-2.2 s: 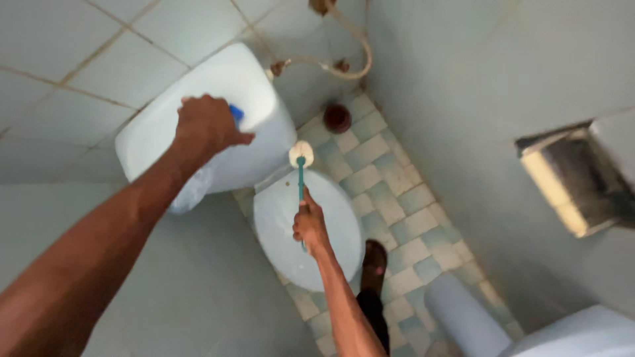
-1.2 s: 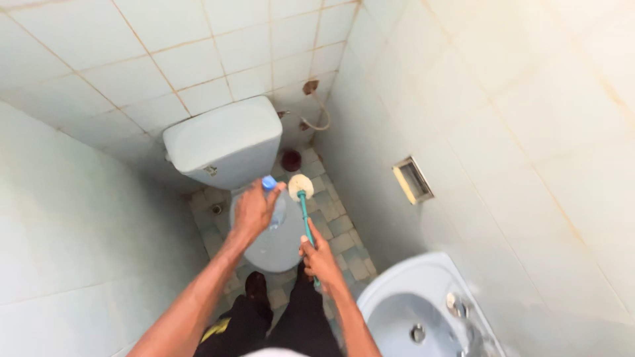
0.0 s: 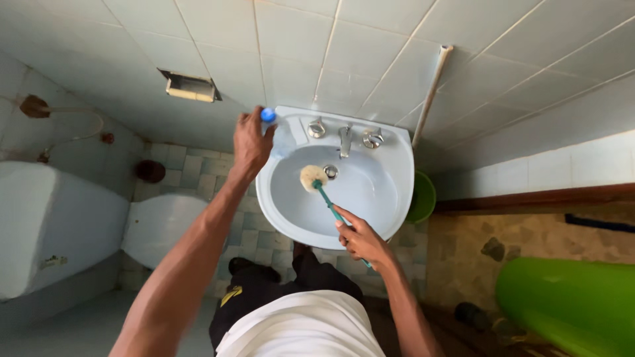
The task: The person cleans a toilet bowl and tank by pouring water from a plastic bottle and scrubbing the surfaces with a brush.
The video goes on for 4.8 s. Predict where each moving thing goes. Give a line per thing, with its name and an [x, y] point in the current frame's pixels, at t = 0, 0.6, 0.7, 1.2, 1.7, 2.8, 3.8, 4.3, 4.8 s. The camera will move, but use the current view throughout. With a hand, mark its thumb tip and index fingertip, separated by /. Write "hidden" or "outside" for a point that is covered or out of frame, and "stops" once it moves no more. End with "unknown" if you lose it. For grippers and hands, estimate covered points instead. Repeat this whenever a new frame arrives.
toilet brush with teal handle: [332, 207] [358, 233] [360, 230] [346, 223] [248, 208] [143, 243] [124, 201] [148, 222] [151, 217]
clear plastic bottle with blue cap: [277, 134] [327, 107] [337, 107] [334, 121] [340, 147] hidden hidden hidden hidden
left hand: [273, 128]/[264, 112] [323, 105]/[324, 93] [334, 106]/[335, 93] [323, 130]/[311, 109] [240, 198]/[248, 205] [160, 266]/[144, 257] [121, 242]/[118, 217] [147, 246]/[139, 225] [153, 237]/[145, 234]
right hand: [336, 226]/[333, 207] [361, 249]/[362, 237] [363, 247]/[363, 236] [351, 244]/[351, 228] [260, 230]/[257, 221] [158, 223]/[156, 209] [136, 193]/[116, 167] [148, 194]/[121, 170] [153, 189]/[127, 167]

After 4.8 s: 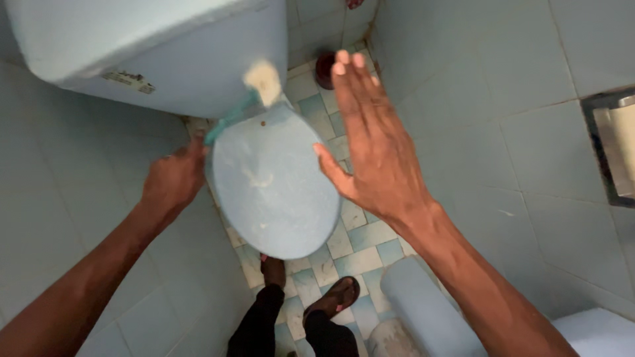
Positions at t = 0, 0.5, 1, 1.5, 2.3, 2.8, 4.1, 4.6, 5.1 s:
toilet brush with teal handle: [227, 120] [222, 109] [202, 128] [198, 90] [222, 102] [221, 127] [193, 80] [136, 110] [171, 102]
left hand: [204, 154]/[196, 135] [201, 143]/[187, 153] [191, 150]/[179, 160] [182, 132]/[168, 139] [206, 122]/[189, 130] [228, 165]/[228, 160] [158, 150]/[168, 96] [115, 170]/[108, 122] [152, 152]/[152, 114]
right hand: [316, 145]/[343, 67] [293, 155]/[312, 75] [204, 122]/[216, 57] [305, 29]/[298, 25] outside [334, 21]/outside [290, 100]/[299, 18] [300, 100]/[307, 20] [286, 99]/[296, 19]

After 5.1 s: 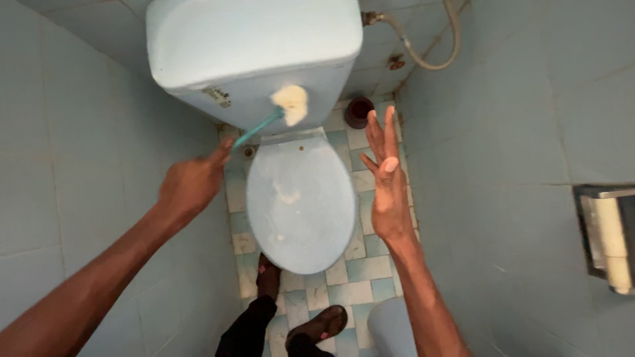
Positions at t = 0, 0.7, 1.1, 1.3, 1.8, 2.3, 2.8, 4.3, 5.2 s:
toilet brush with teal handle: [254, 131] [271, 127] [266, 135] [274, 127] [284, 140] [312, 139] [242, 121] [202, 130] [194, 139]
left hand: [225, 166]/[236, 136] [245, 146]/[229, 136] [244, 148]/[226, 143] [245, 144]/[229, 142] [267, 151]/[253, 155] [296, 156]/[295, 158] [217, 149]/[198, 154] [188, 150]/[170, 167] [178, 160]/[162, 179]
right hand: [391, 167]/[393, 109] [387, 163]/[393, 107] [388, 160]/[393, 102] [392, 161]/[395, 103] [381, 160]/[388, 104] [385, 165]/[392, 103] [393, 169]/[393, 105] [385, 168]/[386, 105] [369, 166]/[372, 111]

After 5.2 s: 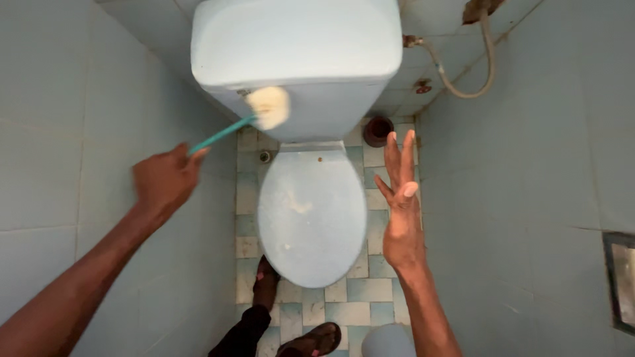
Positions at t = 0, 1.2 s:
toilet brush with teal handle: [223, 133] [243, 157]
left hand: [206, 152]/[187, 169] [223, 171]/[221, 174]
right hand: [409, 191]/[412, 132] [388, 179]/[391, 131]

